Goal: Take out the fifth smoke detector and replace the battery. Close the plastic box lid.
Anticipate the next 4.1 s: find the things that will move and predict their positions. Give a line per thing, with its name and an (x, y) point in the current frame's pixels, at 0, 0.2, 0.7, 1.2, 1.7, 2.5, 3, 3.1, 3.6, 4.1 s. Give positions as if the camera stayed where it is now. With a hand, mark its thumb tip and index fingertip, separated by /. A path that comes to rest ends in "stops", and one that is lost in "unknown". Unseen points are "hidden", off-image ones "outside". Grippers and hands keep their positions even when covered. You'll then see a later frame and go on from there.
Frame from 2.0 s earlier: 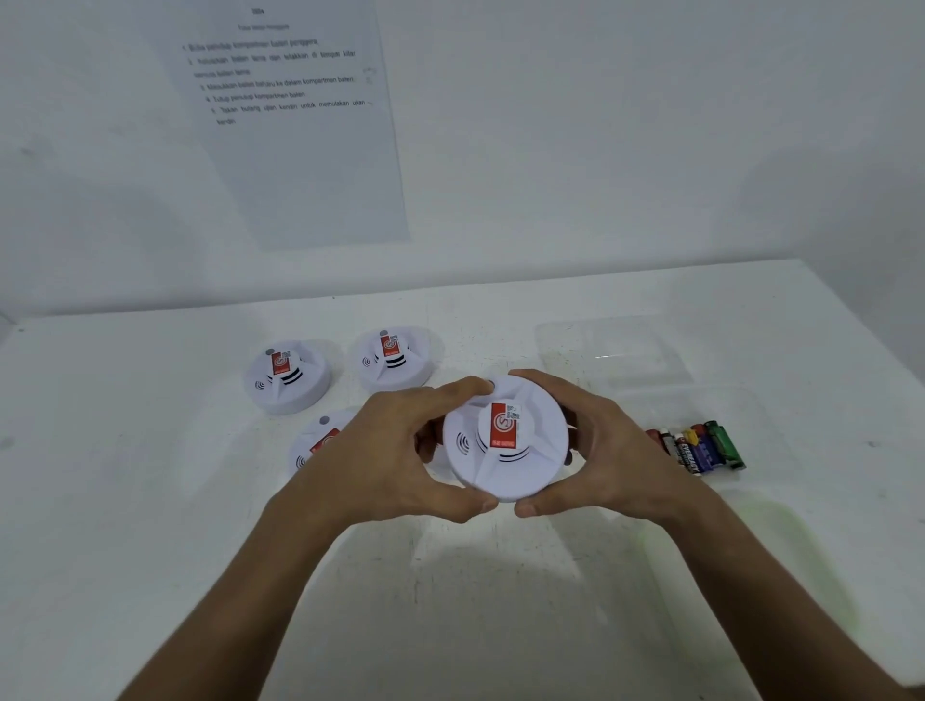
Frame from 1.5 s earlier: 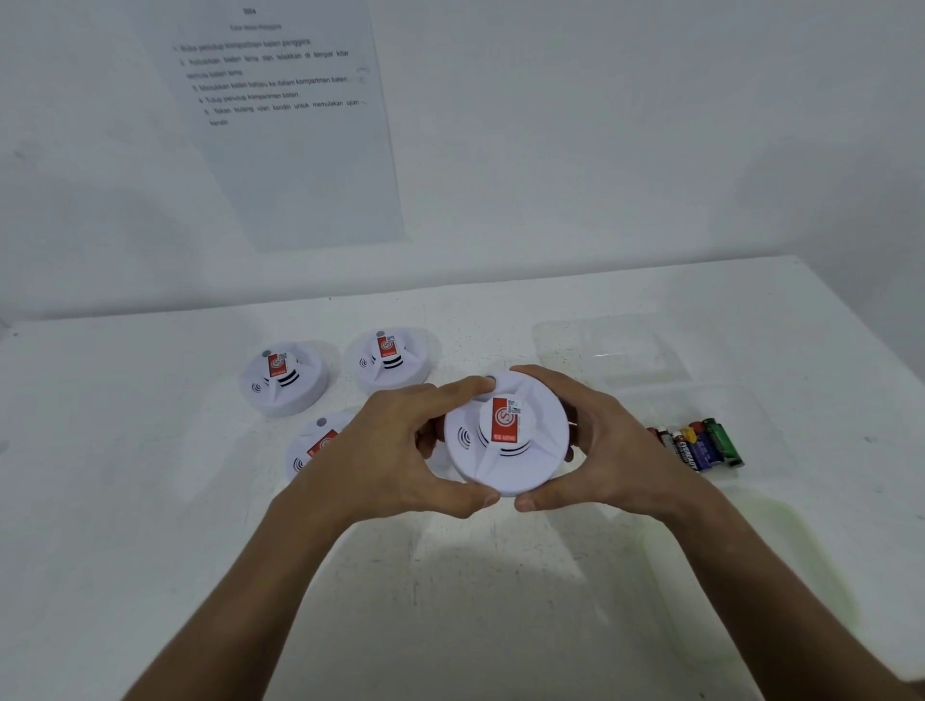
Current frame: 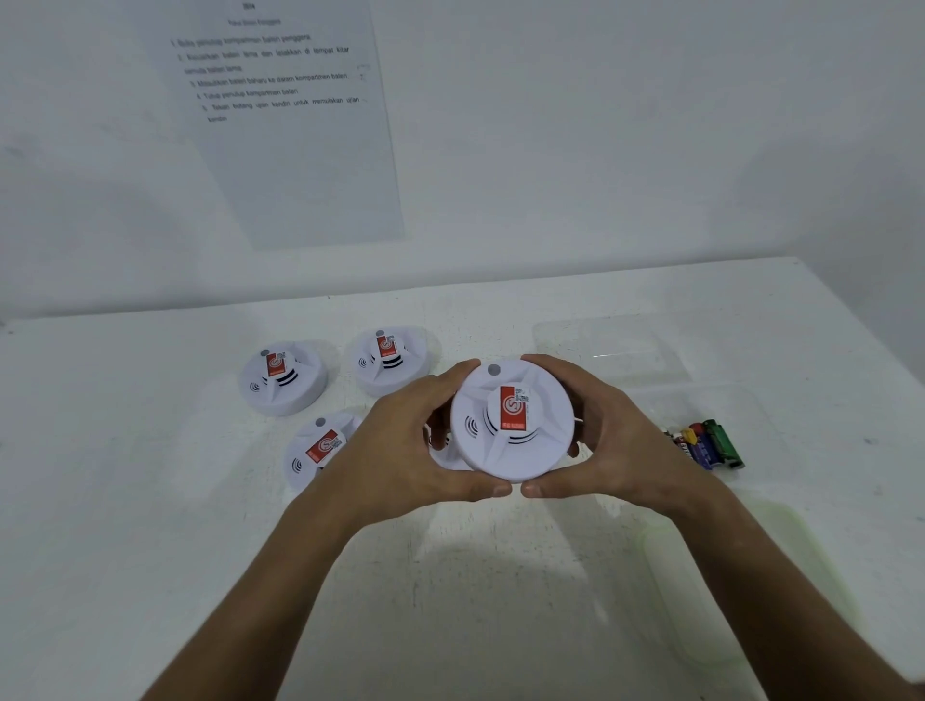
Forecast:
white smoke detector with red label: (512, 419) (511, 421) (510, 417) (513, 416) (511, 405) (493, 340) (498, 349) stops
left hand: (517, 477)/(509, 368) (515, 478)/(510, 372) (512, 473)/(506, 371) (506, 465)/(499, 376) (503, 455)/(500, 366) (489, 375)/(476, 332) (489, 385)/(472, 359) (491, 372)/(473, 338) (649, 447)/(618, 383) outside/(686, 536)
right hand: (520, 483)/(516, 363) (523, 484)/(516, 366) (522, 480)/(517, 363) (523, 475)/(517, 364) (520, 461)/(518, 354) (503, 380)/(510, 338) (510, 384)/(520, 358) (516, 377)/(522, 356) (676, 456)/(686, 374) (832, 643)/(813, 514)

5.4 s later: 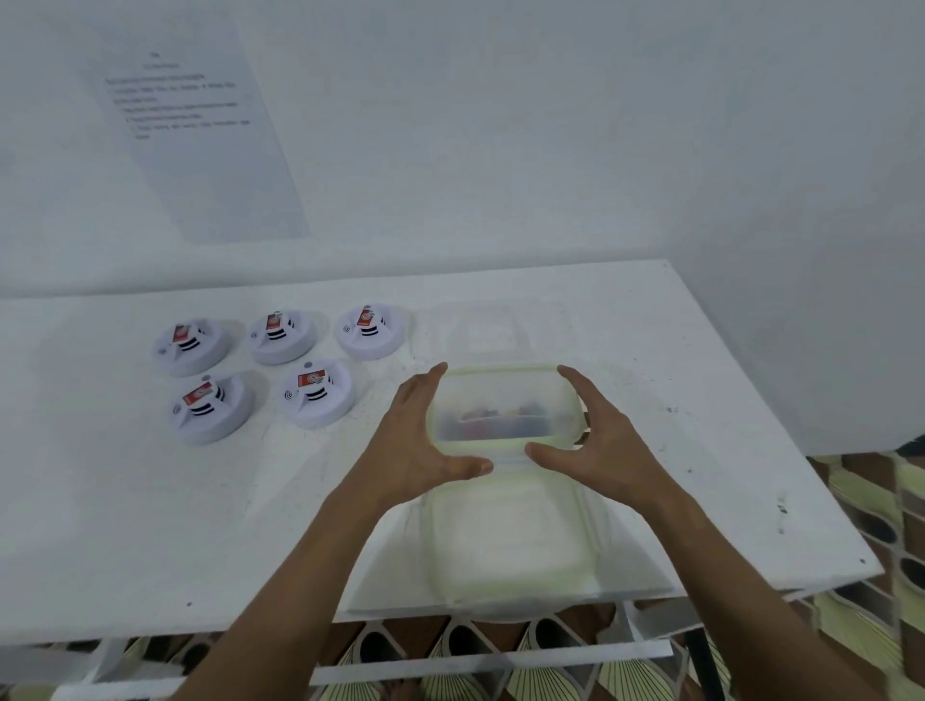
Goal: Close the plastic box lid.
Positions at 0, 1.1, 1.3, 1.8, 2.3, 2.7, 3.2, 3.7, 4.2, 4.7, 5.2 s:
clear plastic lid with green rim: (510, 535) (510, 535) (510, 535) (510, 535) (510, 535) (510, 535) (514, 541) (542, 554) (497, 317) (489, 316) (488, 315)
left hand: (492, 465)/(445, 360) (481, 460)/(474, 345) (487, 462)/(477, 345) (490, 459)/(470, 344) (491, 434)/(419, 365) (493, 441)/(447, 372) (494, 631)/(451, 489) (510, 653)/(459, 473) (475, 363)/(439, 264) (468, 355)/(440, 281) (462, 362)/(443, 277)
right hand: (526, 449)/(555, 365) (521, 458)/(519, 343) (518, 463)/(514, 344) (518, 461)/(525, 335) (517, 457)/(568, 356) (525, 464)/(558, 370) (563, 626)/(556, 478) (606, 629)/(606, 473) (533, 364)/(547, 272) (521, 355)/(529, 281) (518, 353)/(521, 270)

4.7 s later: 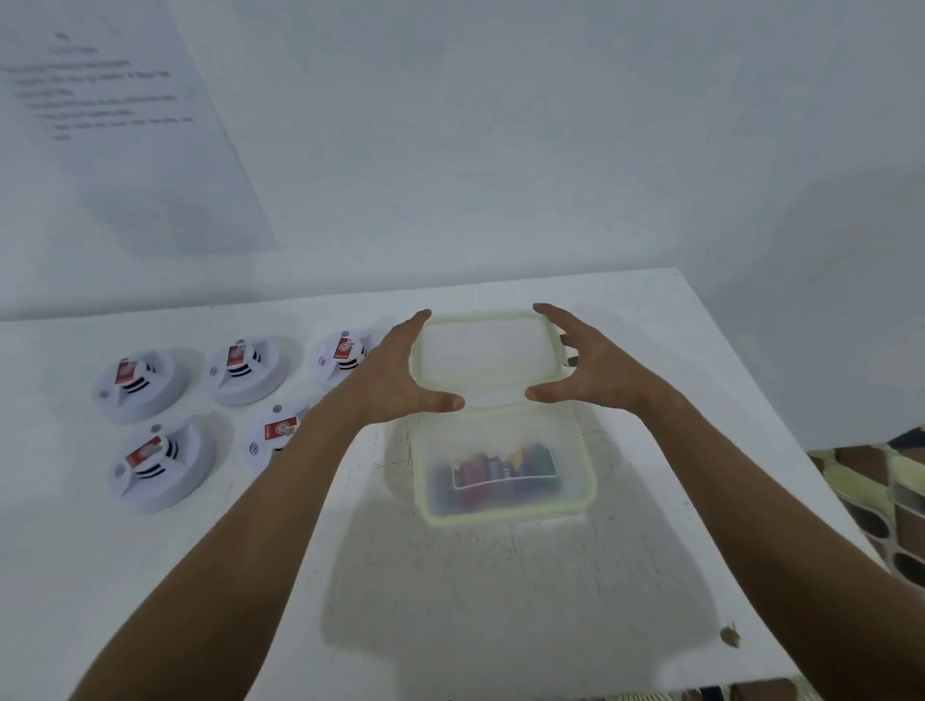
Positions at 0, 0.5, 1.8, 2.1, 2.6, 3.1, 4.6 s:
left hand: (464, 399)/(428, 307) (457, 406)/(432, 302) (465, 389)/(468, 287) (482, 390)/(464, 290) (483, 385)/(468, 291) (481, 351)/(428, 292) (490, 492)/(432, 425)
right hand: (525, 395)/(532, 306) (522, 393)/(523, 293) (501, 384)/(500, 286) (499, 387)/(503, 285) (498, 387)/(504, 280) (506, 387)/(541, 297) (550, 497)/(558, 420)

